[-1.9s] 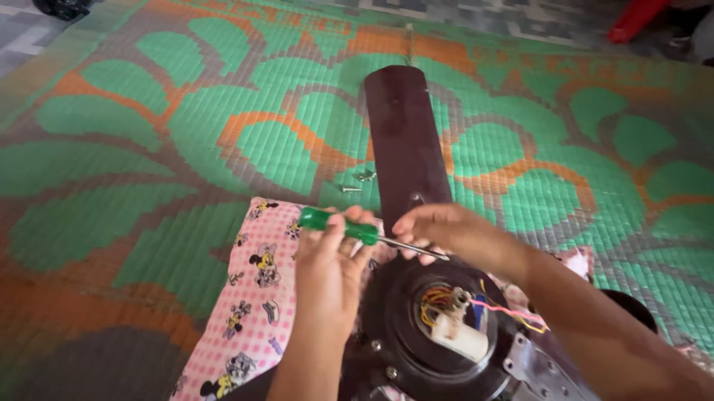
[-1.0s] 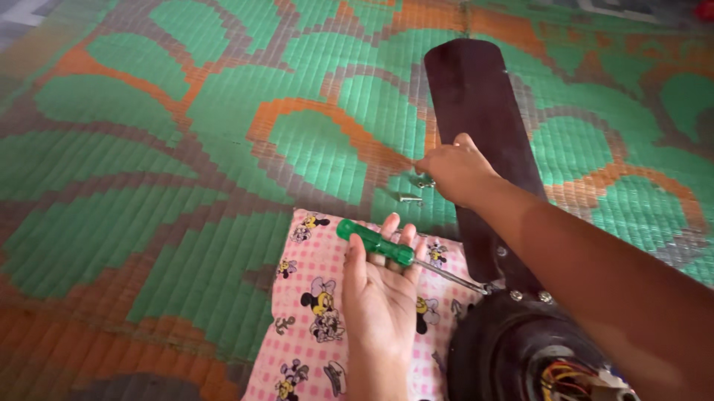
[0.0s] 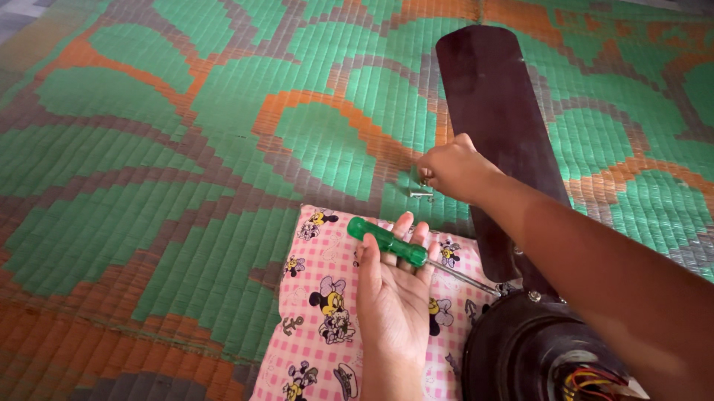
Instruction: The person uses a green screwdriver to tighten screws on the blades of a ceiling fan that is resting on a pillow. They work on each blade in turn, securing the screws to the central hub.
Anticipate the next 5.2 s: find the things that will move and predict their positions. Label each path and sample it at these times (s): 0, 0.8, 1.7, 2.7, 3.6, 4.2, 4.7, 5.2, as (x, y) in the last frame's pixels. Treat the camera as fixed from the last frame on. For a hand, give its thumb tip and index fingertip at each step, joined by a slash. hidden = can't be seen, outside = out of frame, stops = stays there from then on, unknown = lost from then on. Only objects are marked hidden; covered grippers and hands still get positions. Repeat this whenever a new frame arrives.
green-handled screwdriver: (421, 257) (420, 256) (419, 256) (418, 252) (418, 252) (418, 252) (426, 259) (507, 322)
bunch of small screws and washers: (426, 174) hidden (431, 176) hidden hidden hidden (472, 221) (660, 346)
long silver bolt: (421, 194) (421, 194) (421, 194) hidden (399, 175) outside stops
left hand: (364, 242)/(380, 226) (364, 242)/(382, 222) (358, 243)/(388, 222) (333, 251)/(372, 212) (336, 250)/(375, 215) (337, 248)/(373, 215) (357, 249)/(381, 218) (453, 294)/(457, 255)
right hand: (431, 185)/(427, 184) (453, 168)/(448, 168) (429, 164)/(420, 172) (426, 198)/(414, 187) (414, 177)/(421, 188) (434, 203)/(433, 197) (463, 190)/(455, 207) (626, 280)/(555, 286)

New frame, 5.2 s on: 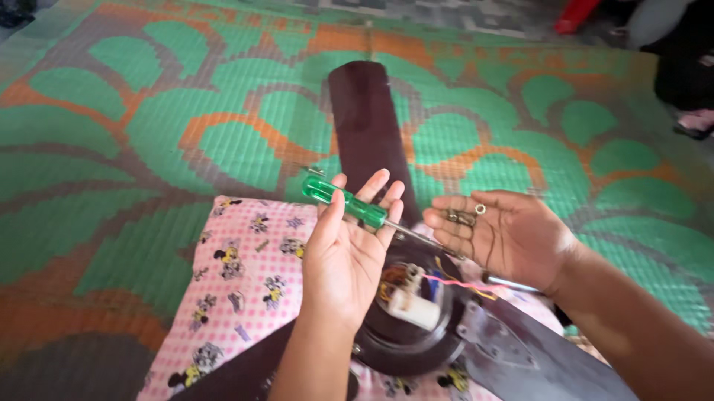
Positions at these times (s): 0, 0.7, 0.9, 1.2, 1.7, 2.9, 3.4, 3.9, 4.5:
green-handled screwdriver: (378, 217) (414, 259) (411, 272) (415, 307) (459, 305) (423, 353) stops
bunch of small screws and washers: (463, 216) (508, 290) (518, 281) (505, 283) (518, 301) (530, 310) (570, 289) (541, 293) hidden
left hand: (333, 195)/(346, 176) (391, 233)/(389, 223) (404, 252)/(396, 237) (409, 281)/(410, 265) (472, 331)/(465, 315) (502, 351)/(505, 308) (521, 378)/(518, 313) (516, 390)/(509, 311) (511, 392)/(502, 314)
right hand: (477, 193)/(434, 205) (525, 267)/(491, 273) (522, 262)/(496, 261) (509, 273)/(495, 260) (533, 283)/(499, 279) (548, 298)/(505, 288) (531, 285)/(527, 272) (511, 304)/(515, 275) (500, 312)/(506, 278)

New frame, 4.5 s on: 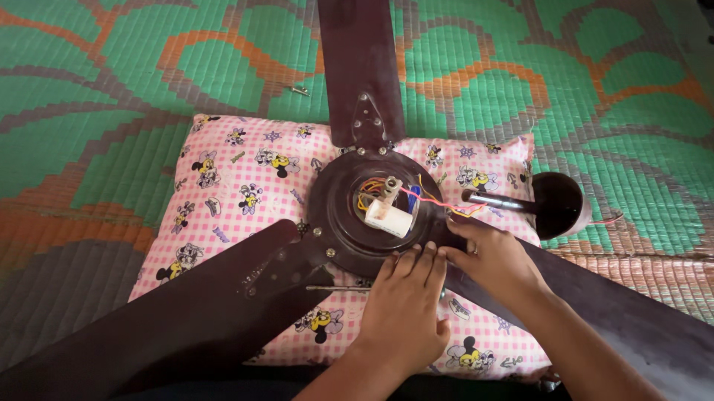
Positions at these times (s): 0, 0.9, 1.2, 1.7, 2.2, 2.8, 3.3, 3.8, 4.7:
right hand: (443, 253)/(452, 222) (445, 253)/(457, 228) (444, 251)/(456, 226) (444, 250)/(455, 225) (446, 251)/(456, 225) (442, 250)/(455, 225) (445, 250)/(457, 227) (444, 248)/(456, 224) (489, 209)/(456, 221)

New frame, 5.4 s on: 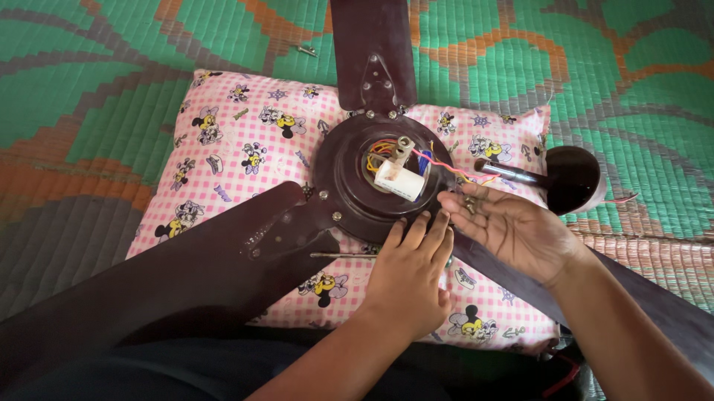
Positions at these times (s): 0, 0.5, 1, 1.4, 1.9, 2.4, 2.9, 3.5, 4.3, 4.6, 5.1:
bunch of small screws and washers: (470, 204) (482, 206) (479, 205) (477, 204) (478, 201) (480, 197) (482, 194) (475, 189) (466, 181) (466, 182) (492, 189)
right hand: (483, 201)/(462, 191) (486, 195)/(463, 186) (483, 196)/(471, 182) (481, 192)/(471, 192) (474, 196)/(466, 192) (462, 198)/(460, 195) (459, 195)/(466, 194) (464, 186)/(462, 191) (490, 186)/(478, 180) (485, 188)/(476, 181) (464, 196)/(463, 187)

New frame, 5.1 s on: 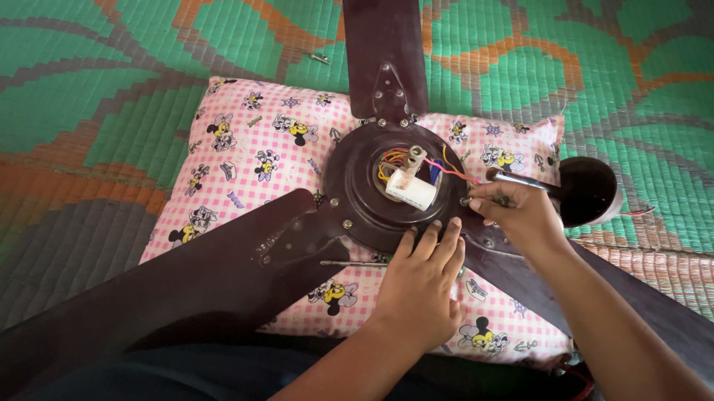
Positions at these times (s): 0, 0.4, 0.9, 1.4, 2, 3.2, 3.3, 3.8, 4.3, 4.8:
green-handled screwdriver: (376, 264) (376, 264) (376, 264) (376, 264) (463, 265) (562, 198) (574, 189) (564, 189) (555, 189) (549, 187)
left hand: (457, 301)/(457, 237) (457, 303)/(455, 238) (457, 300)/(457, 236) (456, 287)/(456, 228) (455, 291)/(454, 224) (446, 285)/(454, 222) stops
right hand: (473, 206)/(472, 197) (468, 205)/(470, 194) (477, 201)/(472, 191) (471, 268)/(469, 255) (494, 274)/(487, 254) (624, 162)/(624, 177) (652, 155)/(648, 167) (627, 165)/(629, 169) (610, 170)/(618, 177) (599, 171)/(610, 173)

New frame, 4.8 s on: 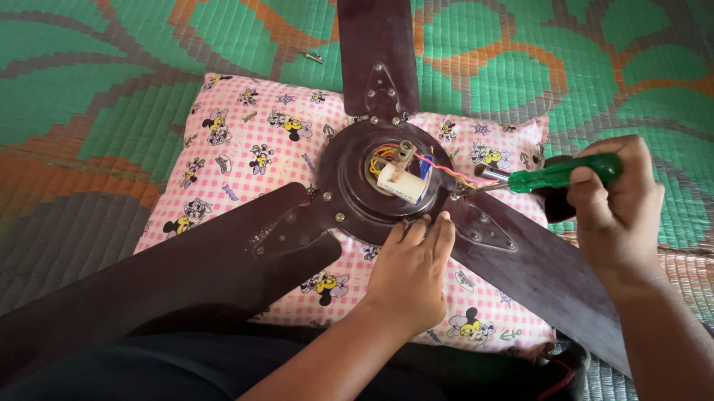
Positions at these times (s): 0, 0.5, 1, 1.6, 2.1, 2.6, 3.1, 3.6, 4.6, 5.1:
green-handled screwdriver: (531, 180) (525, 174) (516, 168) (520, 162) (511, 166) (509, 165) (505, 163) (509, 165) stops
right hand: (579, 168)/(589, 170) (560, 158)/(571, 147) (544, 143)/(563, 139) (565, 138)/(569, 127) (549, 142)/(567, 136) (557, 136)/(546, 137) (558, 134)/(564, 123) (556, 137)/(576, 122) (560, 146)/(573, 134) (555, 140)/(550, 143)

